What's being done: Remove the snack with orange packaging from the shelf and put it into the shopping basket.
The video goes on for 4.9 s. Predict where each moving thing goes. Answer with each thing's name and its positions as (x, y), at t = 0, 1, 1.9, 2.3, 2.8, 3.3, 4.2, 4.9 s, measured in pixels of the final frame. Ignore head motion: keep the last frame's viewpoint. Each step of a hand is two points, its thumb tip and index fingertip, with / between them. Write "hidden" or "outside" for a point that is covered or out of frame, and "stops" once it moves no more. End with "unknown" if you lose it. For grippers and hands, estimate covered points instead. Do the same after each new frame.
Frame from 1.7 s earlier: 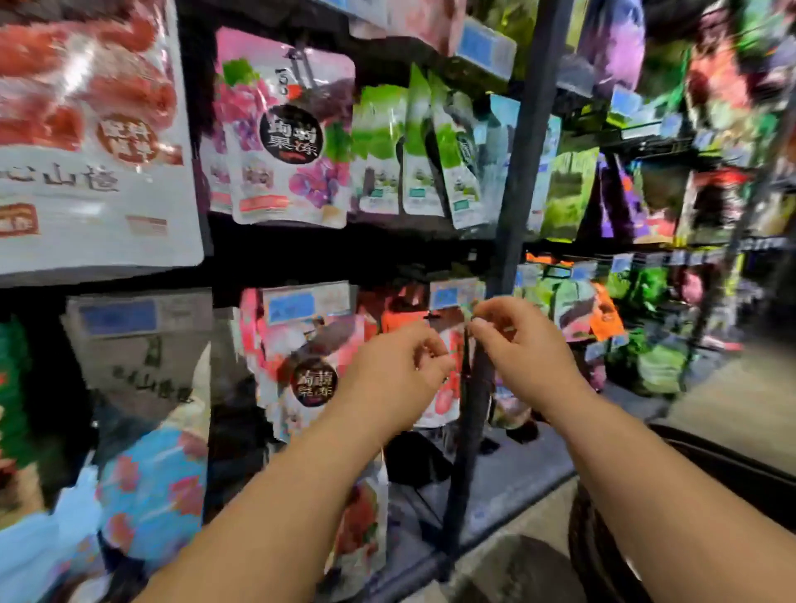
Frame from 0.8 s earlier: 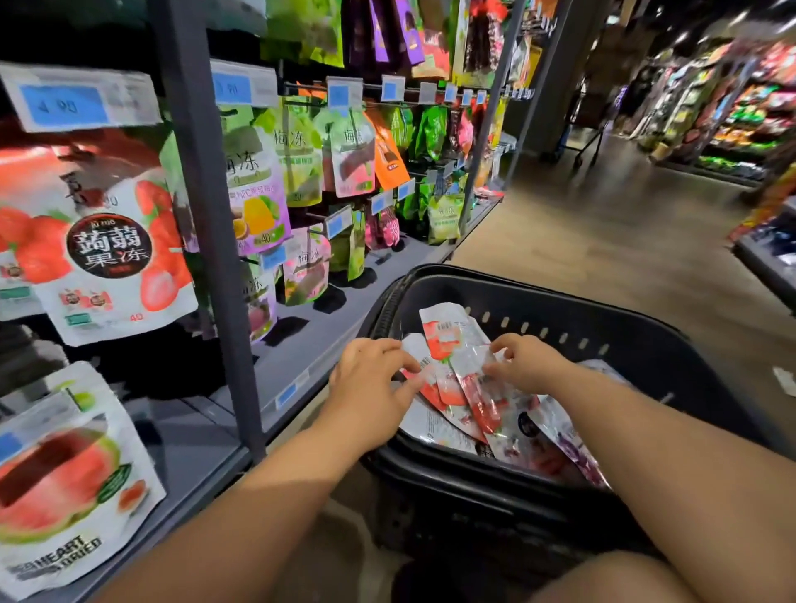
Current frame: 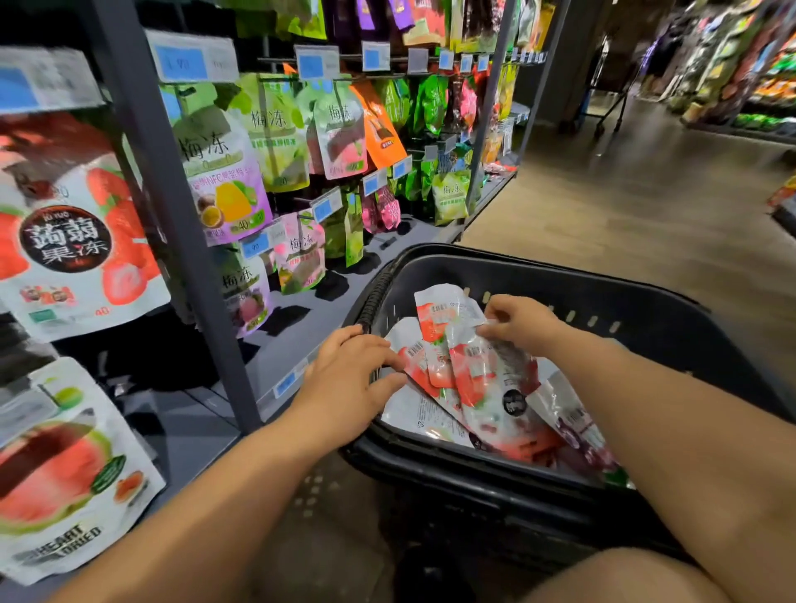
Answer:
orange strawberry jelly pouch: (495, 388) (440, 346) (405, 229) (277, 231) (307, 279) (294, 274) (300, 263) (288, 267)
orange strawberry jelly pouch: (437, 336) (437, 336) hidden hidden (448, 328) (456, 307) (479, 333) (455, 331)
left hand: (406, 366)/(409, 361) (411, 369)/(407, 371) (410, 344)/(384, 313) (390, 313)/(379, 288) (360, 313)/(356, 303) (348, 302)/(342, 295) (348, 311)/(344, 291) (347, 313)/(343, 297)
right hand: (475, 331)/(493, 326) (477, 377)/(466, 335) (487, 243)/(482, 257) (413, 264)/(410, 283) (460, 368)/(457, 342) (473, 302)/(473, 303) (496, 314)/(506, 260) (456, 358)/(459, 337)

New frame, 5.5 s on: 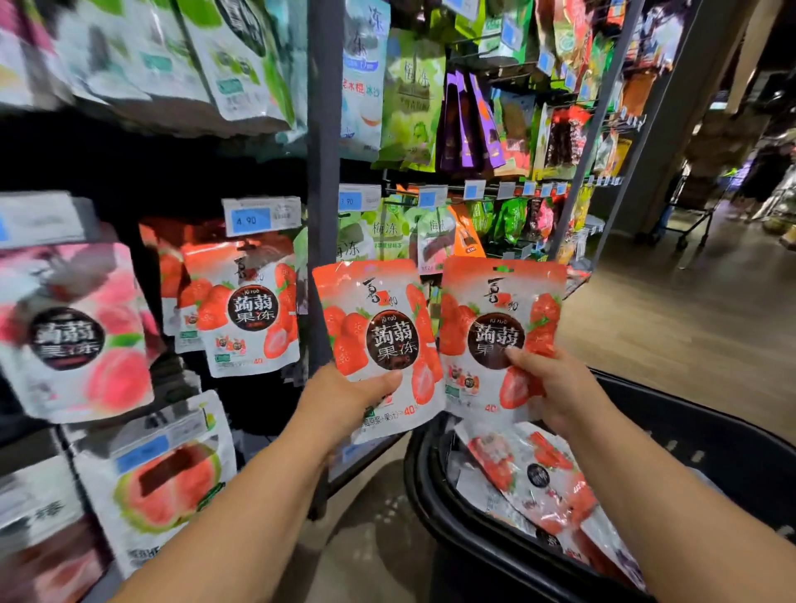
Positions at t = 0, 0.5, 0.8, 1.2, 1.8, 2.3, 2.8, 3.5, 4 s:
orange strawberry jelly pouch: (383, 344) (269, 347) (189, 370) (170, 352) (158, 343) (143, 346) (148, 336) (253, 324) (255, 309)
orange strawberry jelly pouch: (498, 341) (364, 333) (284, 357) (255, 335) (262, 313) (252, 306) (255, 307) (250, 297) (250, 297)
left hand: (400, 375)/(389, 375) (299, 373)/(288, 374) (247, 400)/(233, 389) (223, 361)/(211, 360) (170, 361)/(155, 363) (151, 372)/(137, 380) (158, 357)/(156, 348) (258, 346)/(256, 336) (252, 326)/(202, 288)
right hand: (504, 354)/(515, 355) (380, 339)/(389, 340) (297, 361)/(296, 343) (257, 383)/(263, 359) (265, 351)/(276, 331) (259, 342)/(261, 329) (269, 336)/(284, 347) (267, 359)/(292, 320) (264, 340)/(290, 298)

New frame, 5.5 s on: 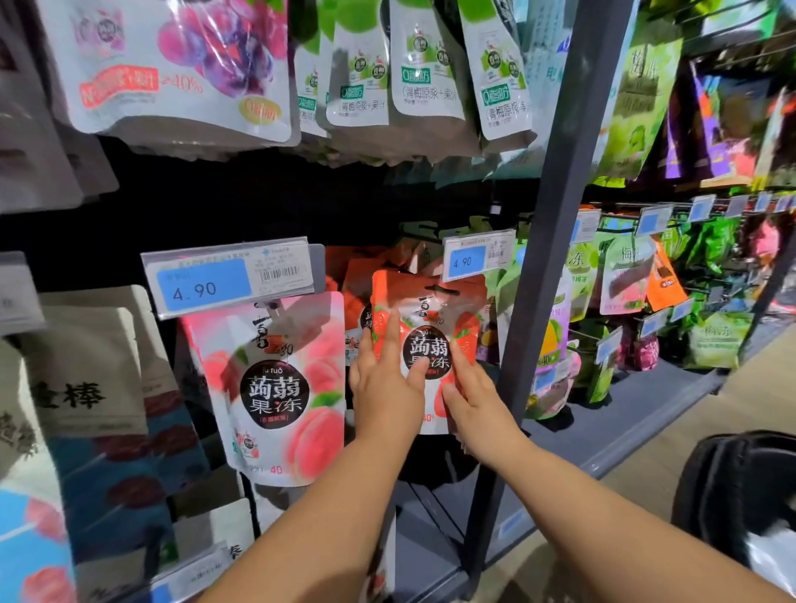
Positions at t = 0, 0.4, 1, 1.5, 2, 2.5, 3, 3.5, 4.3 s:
orange strawberry jelly pouch: (427, 352) (426, 351) (411, 344) stops
left hand: (423, 355)/(393, 308) (427, 370)/(390, 319) (520, 451)/(488, 400) outside/(755, 556) (786, 594)/(757, 562) outside/(760, 562) outside/(761, 564) outside/(780, 602) outside
right hand: (445, 377)/(448, 333) (449, 376)/(451, 331) (562, 400)/(538, 370) outside outside outside outside outside outside

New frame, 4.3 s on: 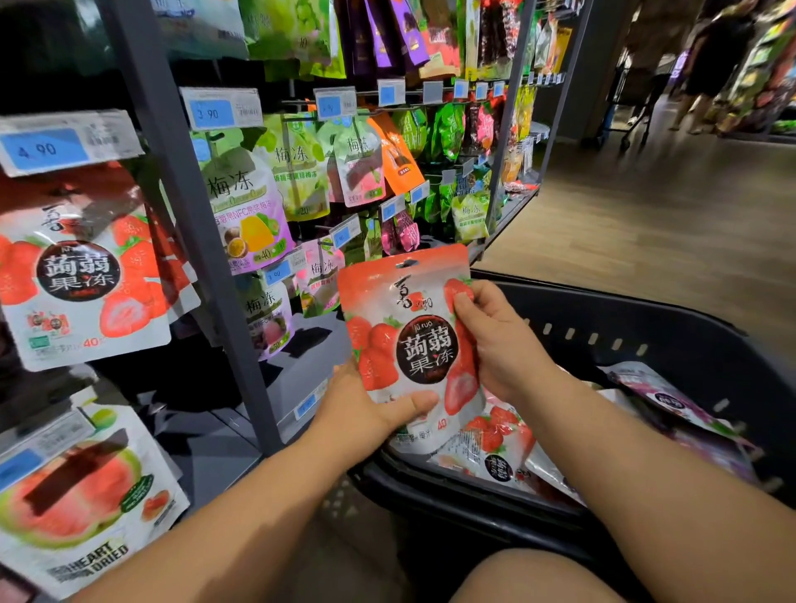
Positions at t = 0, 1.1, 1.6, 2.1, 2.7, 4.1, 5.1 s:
orange strawberry jelly pouch: (417, 348) (315, 335) (318, 335) (321, 337) (322, 339) (327, 338) (324, 333)
orange strawberry jelly pouch: (485, 454) (465, 443) (464, 451) (462, 452) (461, 414) (454, 451) (445, 355)
left hand: (440, 390)/(412, 359) (338, 362)/(338, 350) (343, 368)/(343, 356) (346, 372)/(346, 359) (346, 373)/(346, 359) (348, 371)/(348, 353) (345, 361)/(352, 347)
right hand: (449, 297)/(451, 300) (448, 432)/(468, 400) (450, 442)/(460, 401) (455, 428)/(470, 422) (459, 354)/(461, 346) (437, 435)/(434, 430) (484, 305)/(488, 311)

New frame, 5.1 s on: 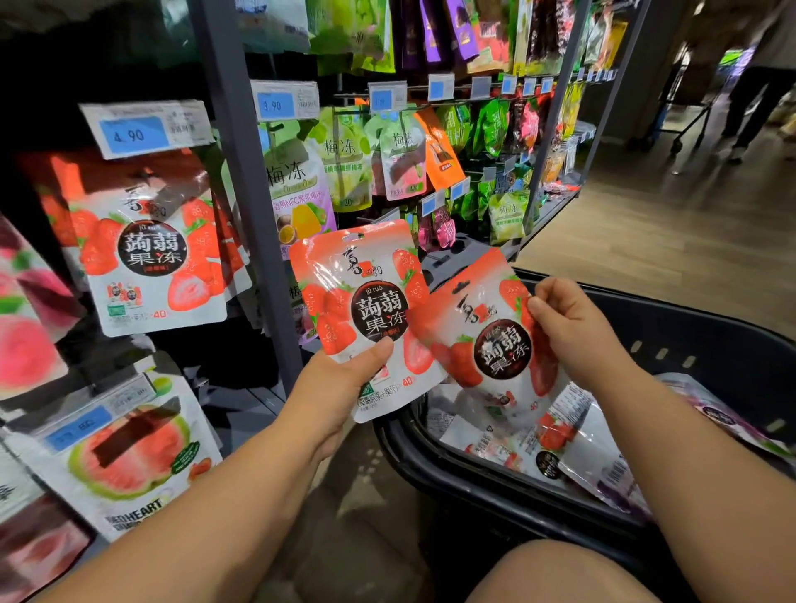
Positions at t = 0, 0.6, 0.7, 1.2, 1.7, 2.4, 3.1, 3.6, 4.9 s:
orange strawberry jelly pouch: (371, 317) (246, 303) (202, 305) (7, 291) outside outside (74, 279) (138, 248) (132, 238)
orange strawberry jelly pouch: (494, 344) (365, 286) (331, 287) (150, 268) (144, 248) (162, 248) (32, 162) hidden hidden
left hand: (390, 345)/(396, 332) (351, 332)/(337, 313) (308, 335)/(298, 316) (146, 305)/(150, 301) (100, 313)/(88, 304) (37, 348)/(18, 353) (117, 292)/(147, 294) (172, 283)/(134, 253) (156, 275)/(100, 221)
right hand: (527, 300)/(532, 306) (421, 256)/(423, 259) (389, 252)/(391, 258) (192, 333)/(218, 274) (186, 290)/(194, 273) (187, 283)/(207, 269) (162, 324)/(182, 299) (209, 287)/(210, 272) (185, 276)/(211, 225)

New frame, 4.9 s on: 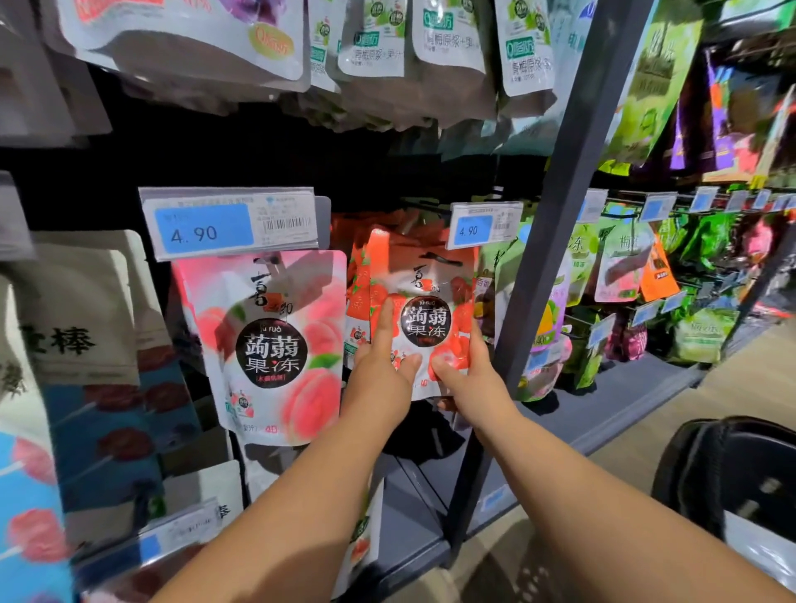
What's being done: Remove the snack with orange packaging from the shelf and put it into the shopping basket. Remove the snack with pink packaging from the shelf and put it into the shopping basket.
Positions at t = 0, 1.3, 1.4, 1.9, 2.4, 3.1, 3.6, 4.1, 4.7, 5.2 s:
orange strawberry jelly pouch: (424, 318) (462, 340) (462, 340) hidden hidden hidden hidden hidden hidden hidden
left hand: (416, 351)/(388, 292) (792, 545)/(750, 519) outside outside outside outside outside outside outside outside
right hand: (435, 356)/(465, 310) (775, 509)/(769, 500) outside outside outside outside outside outside outside outside

